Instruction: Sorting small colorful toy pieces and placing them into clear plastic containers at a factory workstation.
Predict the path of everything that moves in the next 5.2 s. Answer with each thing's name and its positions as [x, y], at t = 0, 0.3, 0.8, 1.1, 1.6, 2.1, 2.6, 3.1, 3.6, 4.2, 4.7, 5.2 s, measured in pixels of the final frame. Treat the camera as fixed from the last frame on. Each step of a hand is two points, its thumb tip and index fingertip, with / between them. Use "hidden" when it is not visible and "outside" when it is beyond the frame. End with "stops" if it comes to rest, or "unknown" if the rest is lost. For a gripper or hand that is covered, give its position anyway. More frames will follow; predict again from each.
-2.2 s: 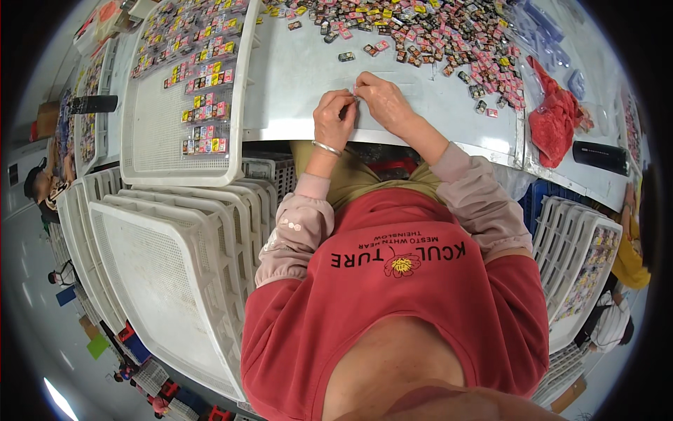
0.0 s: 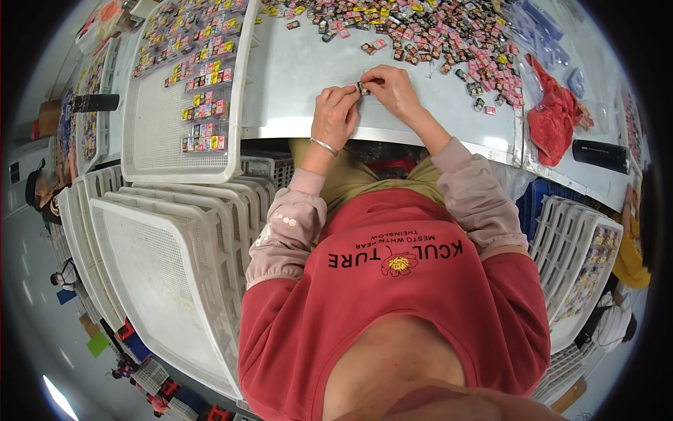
brown toy piece: hidden hidden hidden hidden [412, 59] [412, 59] [412, 59] [412, 59] [412, 59] [409, 58] [414, 61] [386, 84]
pink toy piece: [380, 44] [380, 44] [386, 46] [390, 47] [435, 71] hidden hidden hidden [445, 70] stops
left hand: [353, 105]/[359, 94] [355, 106]/[361, 93] [354, 108]/[363, 95] [343, 103]/[353, 87] [360, 109]/[365, 91] [359, 106]/[367, 91] [360, 106]/[367, 90] [359, 106]/[368, 90] [360, 108]/[370, 90] [355, 111]/[368, 91] [355, 108]/[362, 87] [369, 113]/[378, 93]
right hand: [367, 83]/[365, 78] [365, 84]/[361, 83] [382, 42]/[369, 34] [384, 54]/[382, 43] [435, 74]/[432, 62] [384, 14]/[379, 7] [379, 12]/[376, 3] [379, 80]/[368, 79] [378, 86]/[374, 80] [415, 61]/[410, 57] [409, 67]/[410, 59] [384, 81]/[384, 75]

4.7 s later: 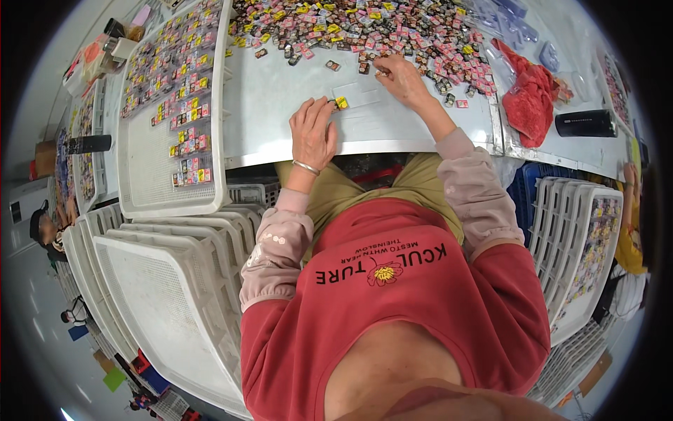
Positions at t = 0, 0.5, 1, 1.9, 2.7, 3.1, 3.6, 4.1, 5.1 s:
brown toy piece: [381, 69] [356, 97] [353, 100] [347, 105] [350, 104] [352, 104] [352, 105] hidden hidden
pale blue toy piece: hidden hidden hidden [376, 15] [360, 101] [361, 103] [361, 102] hidden hidden
pink toy piece: [410, 73] [410, 73] [410, 73] [410, 73] [410, 73] [411, 72] [411, 72] [418, 98] [365, 103]
left hand: [329, 125]/[333, 104] [344, 128]/[349, 107] [344, 126]/[349, 107] [336, 131]/[337, 110] [350, 123]/[352, 101] [344, 123]/[350, 106] [357, 117]/[352, 94] [362, 118]/[362, 106] [360, 129]/[364, 110]
right hand: [378, 76]/[378, 67] [355, 93]/[354, 88] [349, 94]/[354, 95] [376, 19]/[378, 12] [361, 96]/[361, 91] [384, 85]/[377, 77] [408, 74]/[405, 63] [417, 103]/[415, 90] [370, 107]/[369, 99]

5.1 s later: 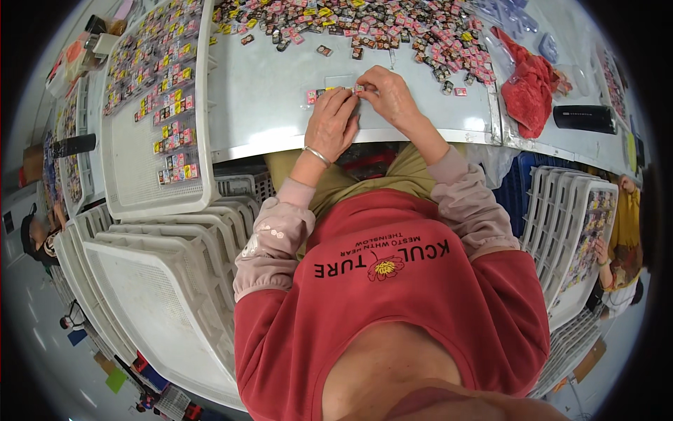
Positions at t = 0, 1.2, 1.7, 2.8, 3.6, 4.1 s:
brown toy piece: hidden [411, 51] [378, 74] hidden [367, 86] hidden
left hand: [354, 117]/[357, 97] [293, 95]/[298, 80] [364, 117]/[371, 101] [356, 107]/[361, 97] unknown
right hand: [364, 94]/[362, 85] [417, 59]/[413, 46] [383, 77]/[373, 66] [368, 97]/[367, 90] [373, 91]/[372, 82] [366, 79]/[367, 75]

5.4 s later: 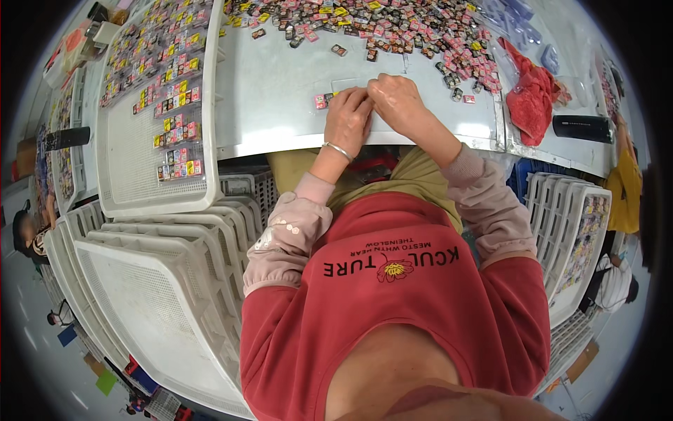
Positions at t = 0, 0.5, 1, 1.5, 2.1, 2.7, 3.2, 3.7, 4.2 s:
black toy piece: hidden hidden hidden hidden [434, 81] [343, 78] stops
left hand: [368, 110]/[373, 100] [371, 108]/[374, 98] [366, 108]/[371, 97] [363, 108]/[379, 92] [324, 104]/[332, 90] [347, 111]/[351, 95] stops
right hand: [375, 97]/[376, 95] [381, 99]/[375, 91] [382, 101]/[376, 92] [458, 106]/[461, 94] [433, 85]/[432, 78] [344, 75]/[341, 73] [356, 73]/[345, 69] [353, 73]/[343, 70] [350, 72]/[345, 65]

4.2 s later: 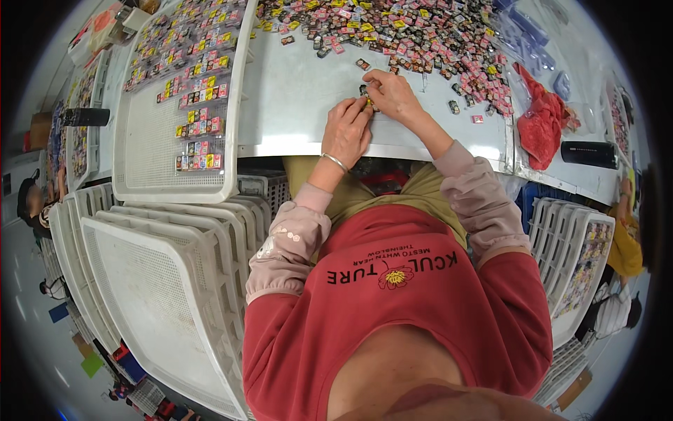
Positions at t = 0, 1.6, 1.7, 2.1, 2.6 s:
left hand: [366, 126]/[370, 108] [365, 123]/[370, 108] [365, 124]/[371, 108] [367, 127]/[371, 111] [374, 113]/[371, 110]
right hand: [371, 87]/[366, 80] [377, 99]/[374, 89] [377, 97]/[374, 86] [375, 96]/[372, 89] [371, 88]/[373, 84]

